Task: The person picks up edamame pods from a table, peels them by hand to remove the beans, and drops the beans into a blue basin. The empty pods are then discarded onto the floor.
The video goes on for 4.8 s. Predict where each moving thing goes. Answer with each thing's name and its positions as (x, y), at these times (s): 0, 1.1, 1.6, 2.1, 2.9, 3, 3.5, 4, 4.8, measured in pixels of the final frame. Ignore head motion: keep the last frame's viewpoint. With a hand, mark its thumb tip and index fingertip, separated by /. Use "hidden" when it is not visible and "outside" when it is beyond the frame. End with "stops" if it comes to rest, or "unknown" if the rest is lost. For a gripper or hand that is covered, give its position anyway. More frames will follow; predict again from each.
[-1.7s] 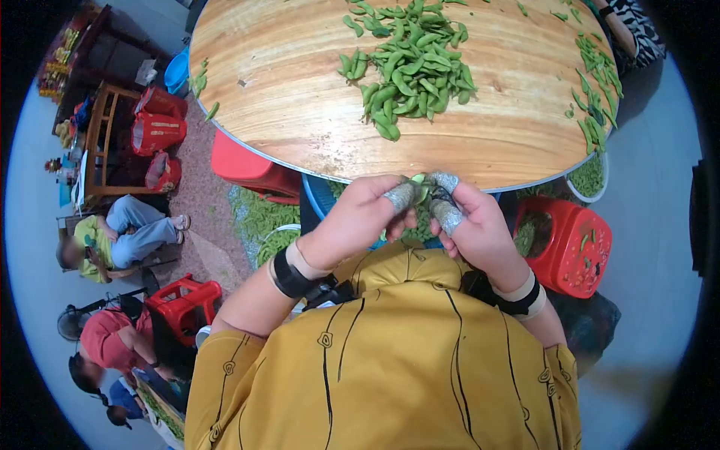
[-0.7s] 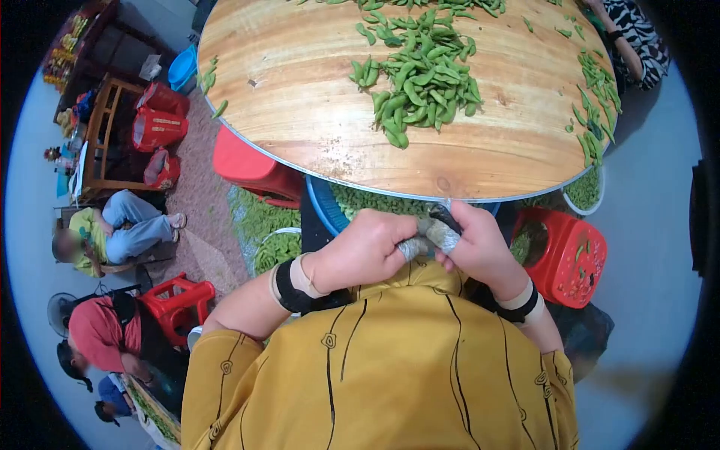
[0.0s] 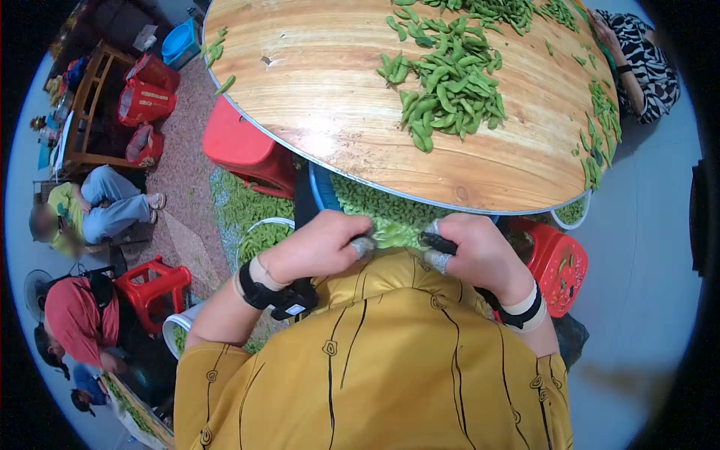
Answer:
green edamame pod: hidden (447, 179) (460, 206) (450, 232) hidden hidden hidden hidden hidden
green edamame pod: hidden hidden hidden hidden (392, 64) (405, 75) (488, 164) (486, 192) (469, 202)
left hand: (360, 251)/(363, 245) (431, 194)/(438, 195) (445, 211)/(452, 216) (432, 216)/(445, 233) (390, 73)/(376, 70) (397, 75)/(385, 71) (471, 179)/(474, 176) (463, 200)/(471, 195) (453, 215)/(457, 224)
right hand: (430, 251)/(435, 235) (467, 215)/(450, 186) (470, 229)/(454, 202) (460, 236)/(454, 227) (463, 250)/(464, 238) (466, 250)/(468, 238) (510, 211)/(498, 176) (498, 226)/(483, 190) (481, 234)/(468, 209)

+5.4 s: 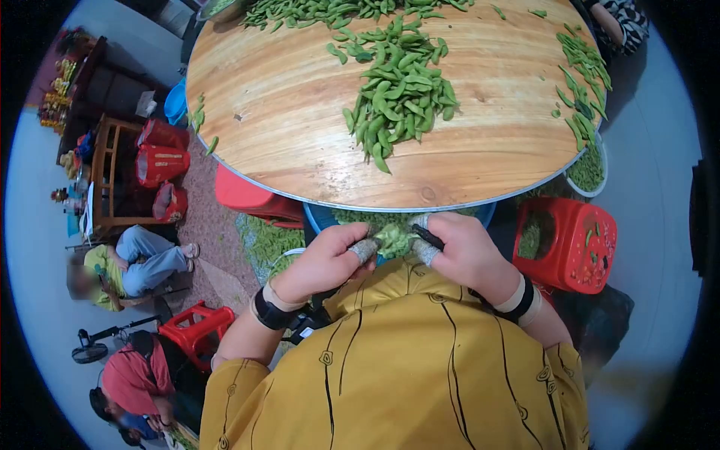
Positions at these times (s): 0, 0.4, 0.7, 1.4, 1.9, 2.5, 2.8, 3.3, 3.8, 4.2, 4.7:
green edamame pod: (382, 235) (348, 258) (330, 270) hidden hidden hidden hidden hidden hidden hidden hidden
green edamame pod: hidden hidden hidden hidden (417, 139) (444, 165) (447, 186) (433, 182) (430, 209) (395, 209) (413, 227)
left hand: (374, 254)/(378, 261) (397, 259)/(402, 248) (313, 278)/(318, 269) (409, 185)/(422, 180) (418, 161)/(432, 158) (432, 188)/(439, 170) (429, 195)/(441, 197) (422, 206)/(424, 202) (396, 230)/(417, 219) (384, 225)/(396, 226) (400, 243)/(421, 228)
right hand: (418, 256)/(422, 238) (422, 254)/(426, 234) (428, 250)/(432, 235) (428, 126)/(436, 115) (439, 176)/(440, 162) (468, 198)/(445, 168) (468, 203)/(442, 179) (452, 208)/(432, 188) (437, 218)/(445, 198) (429, 239)/(429, 219) (420, 241)/(428, 223)

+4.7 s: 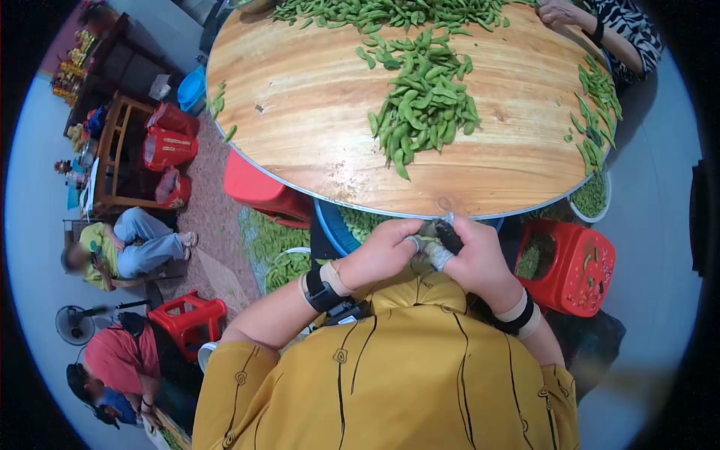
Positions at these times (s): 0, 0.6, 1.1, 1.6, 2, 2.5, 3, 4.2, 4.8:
green edamame pod: (428, 234) (358, 235) hidden hidden hidden hidden hidden hidden hidden
green edamame pod: (401, 166) (401, 166) (415, 190) (410, 201) (424, 211) (430, 215) (434, 214) (427, 228) (422, 228)
left hand: (413, 248)/(434, 236) (351, 249)/(349, 235) (384, 221)/(393, 199) (406, 214)/(414, 210) (413, 223)/(419, 218) (413, 223)/(415, 215) (419, 224)/(422, 222) (414, 237)/(417, 240) (406, 237)/(414, 236)
right hand: (434, 248)/(443, 231) (415, 200)/(425, 187) (420, 209)/(425, 195) (446, 237)/(434, 208) (451, 243)/(426, 206) (447, 237)/(426, 208) (451, 230)/(431, 213) (444, 236)/(445, 213) (446, 246)/(444, 233)

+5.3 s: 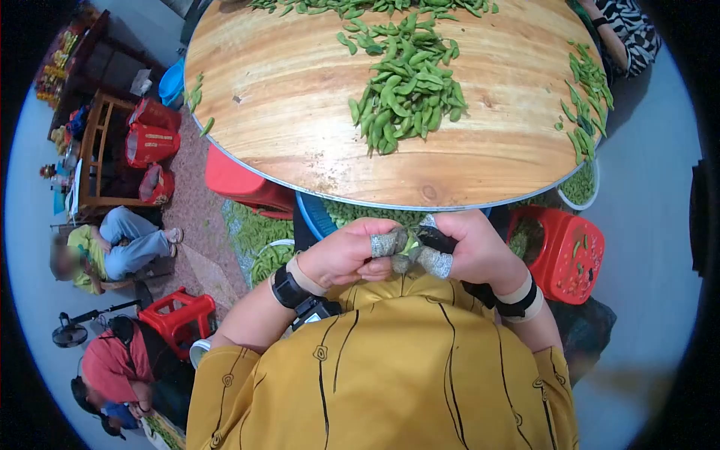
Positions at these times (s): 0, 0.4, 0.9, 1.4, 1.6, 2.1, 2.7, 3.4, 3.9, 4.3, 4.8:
green edamame pod: hidden hidden hidden (392, 153) (387, 166) (301, 254) hidden hidden hidden hidden hidden
green edamame pod: hidden hidden hidden hidden hidden hidden (419, 158) (436, 190) (427, 188) (420, 202) (407, 222)
left hand: (397, 246)/(410, 246) (378, 251)/(375, 245) (340, 233)/(333, 225) (389, 169)/(407, 169) (390, 182)/(404, 182) (293, 267)/(291, 256) (411, 184)/(421, 184) (416, 203)/(419, 191) (401, 208)/(407, 194) (404, 205)/(413, 215) (381, 234)/(394, 227)
right hand: (416, 259)/(416, 237) (415, 246)/(420, 236) (409, 118)/(417, 112) (407, 188)/(402, 172) (430, 184)/(429, 176) (415, 127)/(415, 119) (441, 166)/(429, 158) (454, 210)/(432, 188) (445, 216)/(424, 190) (438, 223)/(422, 208) (418, 226)/(423, 207)

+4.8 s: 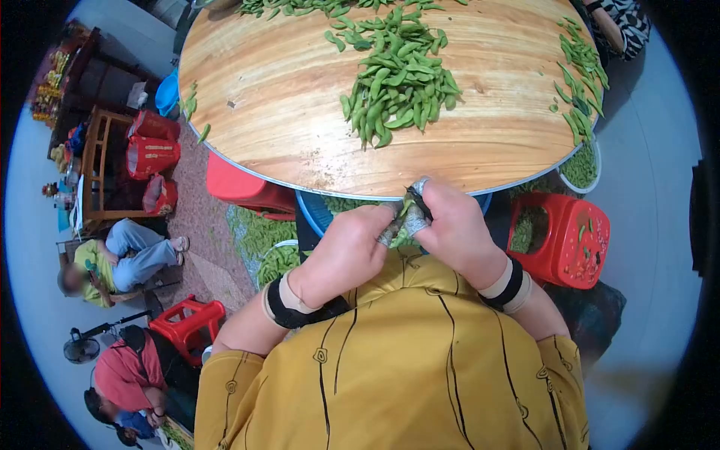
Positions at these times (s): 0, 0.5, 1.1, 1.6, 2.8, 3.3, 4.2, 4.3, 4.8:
green edamame pod: (404, 213) (393, 189) (336, 234) hidden hidden hidden hidden hidden hidden
green edamame pod: hidden hidden hidden hidden (434, 160) (431, 177) (411, 211) stops
left hand: (379, 226)/(392, 218) (366, 225)/(393, 193) (307, 248)/(328, 228) (328, 240)/(331, 227) (417, 179)/(427, 169) (410, 183)/(423, 187) (399, 218)/(409, 221) (397, 226)/(407, 226) (395, 216)/(410, 225)
right hand: (415, 217)/(419, 197) (414, 217)/(411, 199) (419, 233)/(418, 215) (429, 122)/(435, 110) (457, 192)/(435, 162) (451, 188)/(424, 172) (423, 216)/(416, 201) (418, 217)/(416, 202) (416, 218)/(409, 213)

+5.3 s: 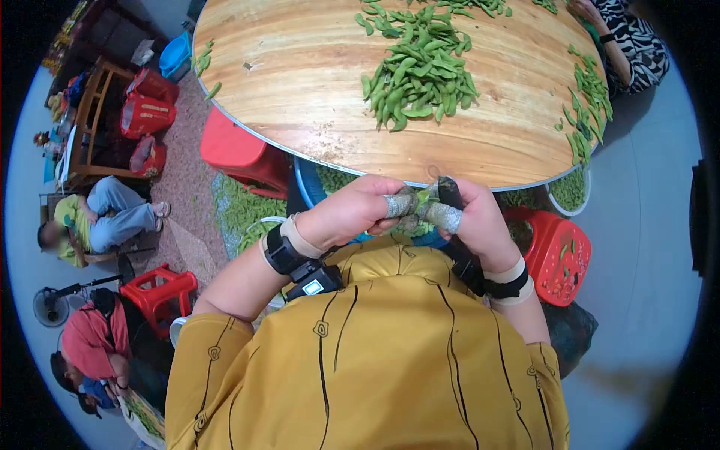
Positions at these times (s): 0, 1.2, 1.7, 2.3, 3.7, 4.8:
left hand: (412, 201)/(416, 212) (410, 216)/(407, 220) (327, 225)/(313, 213) (425, 160)/(431, 155) (419, 195)/(415, 178) (400, 192)/(418, 185)
right hand: (427, 211)/(421, 204) (423, 217)/(421, 200) (431, 108)/(447, 104) (451, 143)/(451, 136) (451, 200)/(432, 178) (447, 205)/(443, 184)

